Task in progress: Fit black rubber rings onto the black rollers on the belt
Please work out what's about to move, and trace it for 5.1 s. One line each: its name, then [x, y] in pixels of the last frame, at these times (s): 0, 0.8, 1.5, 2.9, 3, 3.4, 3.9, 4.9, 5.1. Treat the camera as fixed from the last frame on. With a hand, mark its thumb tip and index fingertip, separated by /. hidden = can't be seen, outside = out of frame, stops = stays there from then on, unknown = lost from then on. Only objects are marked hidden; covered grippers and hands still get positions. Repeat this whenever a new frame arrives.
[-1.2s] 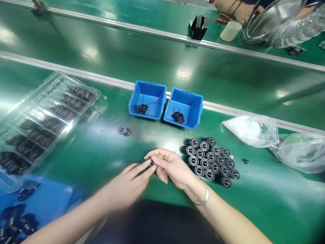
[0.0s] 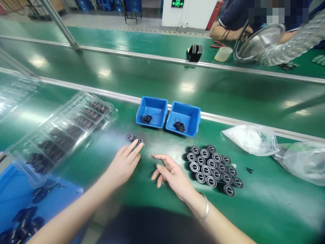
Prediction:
black roller: [191, 157] [167, 159] [146, 164] [148, 163] [148, 163] [148, 165] [149, 166] [153, 168] [152, 168]
left hand: [135, 159]/[140, 157] [140, 171]/[147, 168] [143, 175]/[152, 171] [138, 183]/[147, 178] [138, 183]/[147, 178] [140, 184]/[148, 179] [142, 184]/[150, 179] [143, 185]/[152, 181] [143, 186]/[155, 181]
right hand: [156, 164]/[153, 158] [171, 173]/[165, 164] [151, 173]/[154, 177] [149, 161]/[152, 166] [149, 161]/[153, 165] [145, 161]/[147, 161] [151, 164]/[146, 161] [156, 161]/[147, 163] [152, 164]/[147, 165]

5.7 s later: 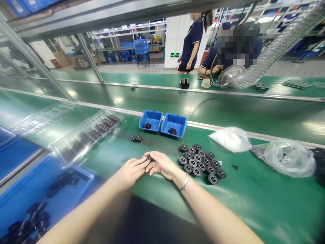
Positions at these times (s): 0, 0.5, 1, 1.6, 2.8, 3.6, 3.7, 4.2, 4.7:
black roller: [149, 158] [147, 158] [146, 156] [143, 151] [131, 140] stops
black roller: [183, 161] [183, 161] [183, 161] [183, 161] [182, 160] [147, 157] [149, 159] stops
bunch of black rubber rings: hidden hidden hidden hidden [130, 162] [137, 164] [137, 162] [138, 167] hidden
left hand: [141, 173]/[149, 170] [142, 173]/[150, 168] [143, 172]/[147, 170] [138, 164]/[144, 162] [132, 159]/[134, 160] [138, 161]/[144, 163] [137, 160]/[143, 161] [138, 164]/[143, 164] [142, 170]/[147, 169]
right hand: [148, 153]/[145, 155] [146, 156]/[147, 157] [147, 151]/[146, 156] [149, 151]/[147, 151] [179, 158]/[179, 156] [143, 157]/[146, 162] [148, 155]/[151, 160] [150, 154]/[153, 160] [149, 153]/[150, 155]

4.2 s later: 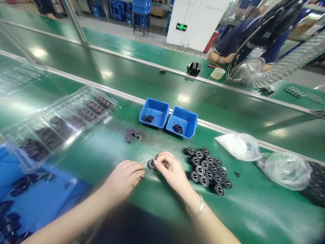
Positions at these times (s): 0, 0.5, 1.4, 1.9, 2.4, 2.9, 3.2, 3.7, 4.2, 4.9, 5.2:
black roller: [152, 164] [153, 163] [151, 167] [151, 167] [150, 167] [138, 142] [135, 139] [137, 137] [136, 139] stops
black roller: [190, 151] [190, 151] [190, 151] [190, 151] [190, 151] [190, 151] [190, 151] [190, 151] [190, 151] [190, 151] [177, 157]
bunch of black rubber rings: [140, 178] hidden hidden hidden hidden hidden [133, 158] hidden hidden hidden [132, 171]
left hand: [140, 175]/[146, 173] [143, 181]/[150, 178] [143, 187]/[148, 185] [141, 188]/[149, 183] [142, 187]/[149, 183] [131, 158]/[136, 158] [129, 158]/[136, 157] [127, 146]/[135, 146] [126, 143]/[136, 140] [126, 147]/[132, 150] [132, 169]/[136, 172]
right hand: [154, 161]/[158, 167] [155, 160]/[153, 159] [154, 166]/[147, 161] [154, 158]/[146, 161] [152, 164]/[146, 163] [155, 163]/[150, 160] [154, 166]/[150, 164] [143, 137]/[145, 128] [139, 135]/[138, 129] [138, 137]/[140, 130] [182, 151]/[183, 144]

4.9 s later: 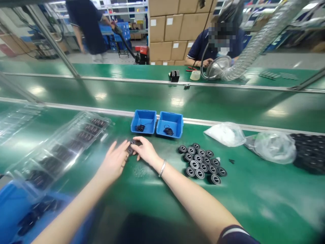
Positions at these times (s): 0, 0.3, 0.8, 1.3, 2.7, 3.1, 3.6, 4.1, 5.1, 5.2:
black roller: [183, 149] [172, 157] [152, 171] [146, 178] [147, 179] [148, 181] [149, 184] [150, 183] [149, 178] [146, 166]
bunch of black rubber rings: hidden [130, 178] [131, 172] [127, 171] hidden hidden hidden hidden hidden hidden
left hand: [122, 158]/[128, 159] [130, 176]/[134, 179] [134, 170]/[139, 170] [132, 166]/[136, 167] [136, 199]/[146, 192] [137, 201]/[148, 195] [143, 206]/[151, 200] [144, 207]/[152, 200] [143, 201]/[151, 194] [143, 186]/[150, 181]
right hand: [132, 146]/[133, 140] [172, 150]/[172, 143] [151, 175]/[151, 169] [144, 182]/[144, 170] [145, 173]/[148, 175] [144, 173]/[145, 178] [149, 176]/[144, 178] [149, 178]/[144, 180] [152, 173]/[149, 170] [157, 170]/[155, 165]

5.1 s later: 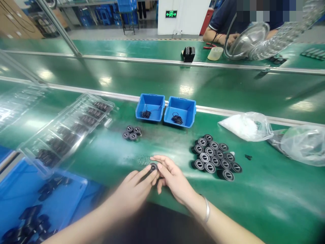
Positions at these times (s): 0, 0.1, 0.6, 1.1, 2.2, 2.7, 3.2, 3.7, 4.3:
black roller: [153, 167] [151, 155] [145, 131] stops
black roller: [200, 165] [200, 165] [200, 165] [190, 168] [162, 161] [163, 161] [163, 163] stops
left hand: [146, 189]/[155, 183] [147, 175]/[154, 171] [144, 151]/[149, 150] [154, 167]/[158, 169] [152, 175]/[158, 172] [156, 180]/[164, 176] [156, 180]/[162, 178] [153, 184]/[161, 182] [154, 184]/[160, 183]
right hand: [157, 163]/[154, 159] [163, 161]/[160, 154] [163, 171]/[157, 168] [190, 178]/[187, 163] [165, 157]/[169, 163] [160, 157]/[163, 158] [167, 163]/[161, 157] [161, 161]/[159, 163] [164, 157]/[160, 158]

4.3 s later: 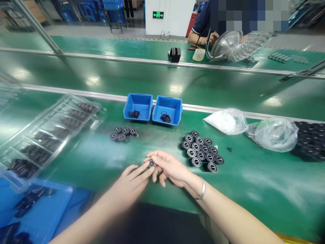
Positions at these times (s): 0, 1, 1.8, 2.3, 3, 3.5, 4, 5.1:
black roller: [151, 163] [135, 143] [132, 137] [132, 136] [129, 140] stops
left hand: [144, 183]/[150, 182] [133, 161]/[136, 159] [129, 145]/[133, 146] [126, 145]/[133, 145] [106, 139]/[113, 138] [108, 149]/[112, 149] [119, 174]/[122, 177] [136, 171]/[145, 168]
right hand: [152, 155]/[149, 157] [154, 158]/[150, 154] [137, 134]/[137, 126] [135, 130]/[132, 127] [136, 130]/[133, 127] [138, 138]/[136, 133] [188, 155]/[184, 147] [140, 172]/[143, 174]

